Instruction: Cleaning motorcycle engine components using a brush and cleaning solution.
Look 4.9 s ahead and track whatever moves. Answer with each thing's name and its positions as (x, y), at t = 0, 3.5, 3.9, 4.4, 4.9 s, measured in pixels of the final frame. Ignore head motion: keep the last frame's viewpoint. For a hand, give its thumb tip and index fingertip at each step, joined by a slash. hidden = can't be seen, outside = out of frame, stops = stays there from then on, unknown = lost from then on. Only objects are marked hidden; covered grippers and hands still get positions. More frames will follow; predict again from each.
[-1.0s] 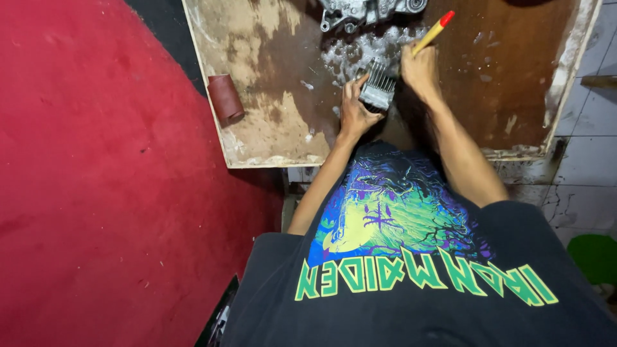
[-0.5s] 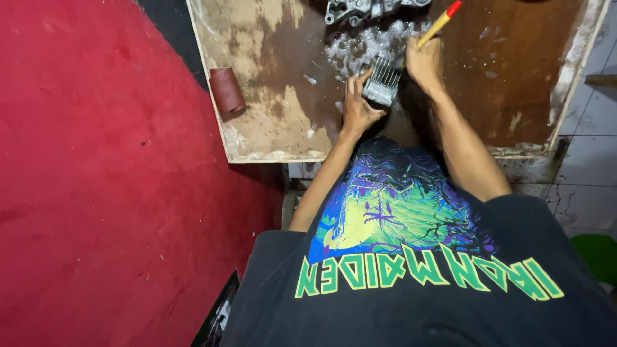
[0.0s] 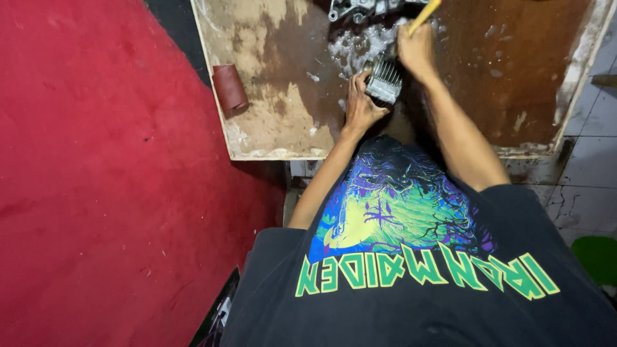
yellow paintbrush with red tip: (416, 23) hidden (448, 56) (443, 57) (442, 28)
left hand: (388, 107)/(368, 70) (391, 114)/(375, 70) (397, 113)/(384, 66) (395, 115)/(377, 76) (393, 115)/(375, 73)

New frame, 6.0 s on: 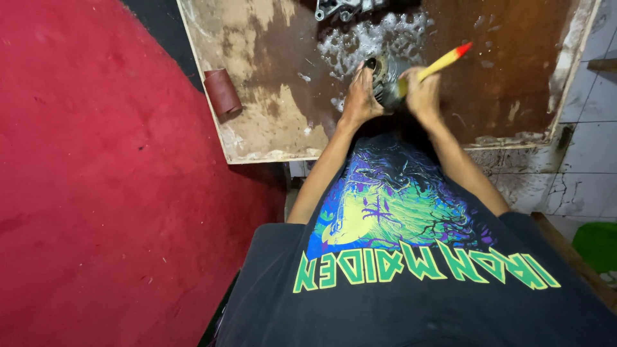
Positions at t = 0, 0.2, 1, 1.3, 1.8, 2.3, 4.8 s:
finned metal engine cylinder: (387, 82) (386, 84) (379, 83) (372, 84) (373, 80) (357, 73) (363, 62)
yellow paintbrush with red tip: (429, 70) (443, 34) (432, 27) (407, 81) (441, 26) (428, 51) outside
left hand: (381, 100)/(373, 70) (391, 111)/(370, 72) (382, 115)/(353, 64) (378, 107)/(348, 68) (383, 103)/(349, 58) (366, 88)/(340, 62) (372, 67)/(344, 49)
right hand: (410, 72)/(402, 79) (427, 32)/(421, 39) (422, 29)/(418, 38) (398, 74)/(393, 80) (423, 21)/(417, 24) (403, 47)/(403, 42) outside

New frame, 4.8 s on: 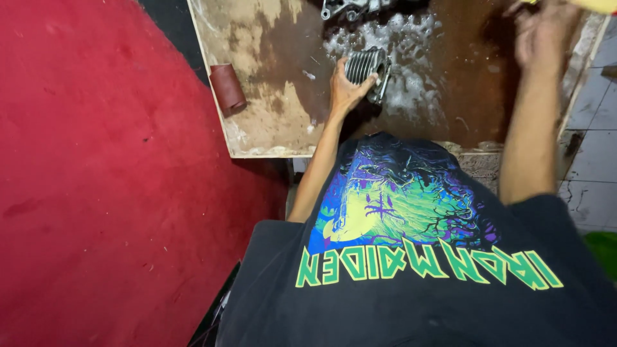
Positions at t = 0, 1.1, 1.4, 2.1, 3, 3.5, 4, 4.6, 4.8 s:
finned metal engine cylinder: (367, 70) (371, 75) (372, 75) (368, 78) (363, 78) (358, 87) stops
yellow paintbrush with red tip: (577, 3) (417, 82) (406, 102) (413, 93) (405, 99) (416, 84) (416, 80) (397, 115) (408, 90)
left hand: (375, 76)/(348, 57) (384, 81)/(356, 59) (385, 86)/(358, 59) (378, 81)/(353, 60) (367, 81)/(345, 60) (355, 85)/(335, 71) (363, 89)/(333, 71) stops
right hand: (507, 2)/outside (397, 83)/(393, 75) (393, 94)/(390, 86) (424, 99)/(423, 87) (421, 96)/(417, 109) (417, 87)/(424, 83) (411, 76)/(412, 78) (389, 107)/(389, 101) (396, 82)/(397, 77)

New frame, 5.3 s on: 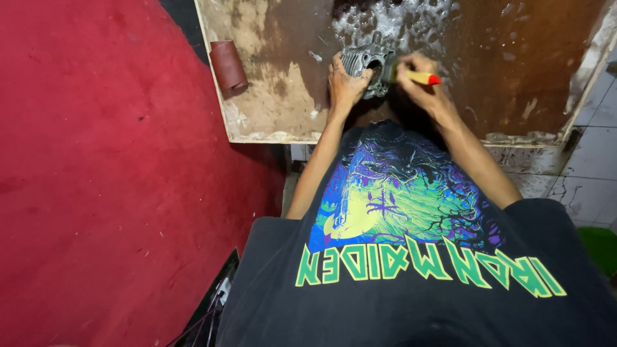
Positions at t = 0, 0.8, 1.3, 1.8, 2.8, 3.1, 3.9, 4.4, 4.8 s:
yellow paintbrush with red tip: (411, 76) (408, 76) (406, 74) (404, 81) (421, 72) (422, 71) (390, 87) (395, 79) (407, 74)
right hand: (398, 71)/(398, 70) (394, 69)/(393, 70) (392, 66)/(394, 62) (390, 76)/(389, 74) (403, 70)/(401, 68) (403, 66)/(404, 60) (374, 81)/(372, 71) (382, 76)/(388, 74) (391, 67)/(392, 71)

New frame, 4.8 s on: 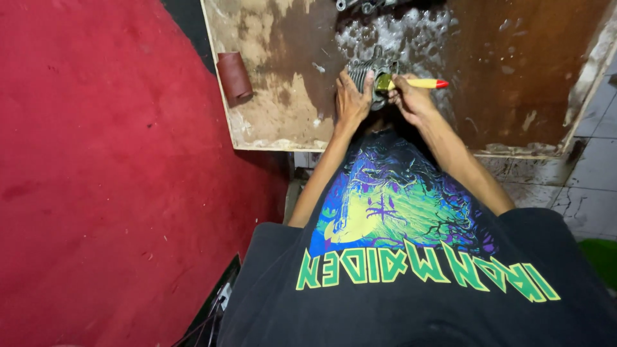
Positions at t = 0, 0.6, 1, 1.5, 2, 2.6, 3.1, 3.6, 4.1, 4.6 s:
yellow paintbrush with red tip: (409, 83) (412, 83) (412, 86) (400, 89) (403, 88) (403, 89) (401, 85) (393, 85) (394, 90) (388, 81)
right hand: (393, 77)/(394, 80) (411, 90)/(408, 79) (422, 96)/(415, 84) (414, 94)/(413, 87) (418, 100)/(399, 82) (408, 98)/(406, 82) (405, 85)/(409, 93) (400, 91)/(405, 88) (395, 90)/(392, 88) (403, 83)/(385, 76)

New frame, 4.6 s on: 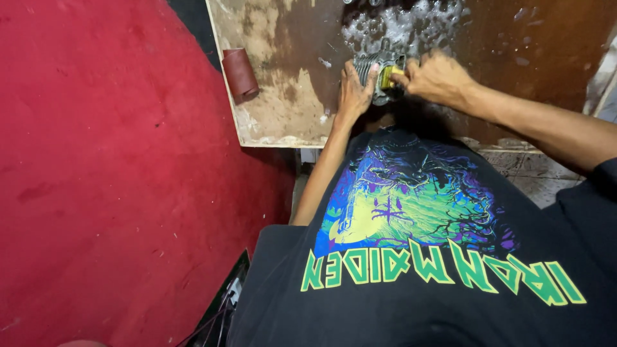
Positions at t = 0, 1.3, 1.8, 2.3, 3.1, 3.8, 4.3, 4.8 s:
yellow paintbrush with red tip: (397, 77) (394, 81) (390, 88) (398, 88) (396, 81) (397, 85) stops
right hand: (413, 80)/(395, 72) (413, 81)/(401, 84) (402, 87)/(400, 85) (405, 93)/(395, 89) (406, 98)/(409, 96) (399, 81)/(396, 87) (400, 99)/(389, 85) (398, 91)/(392, 80)

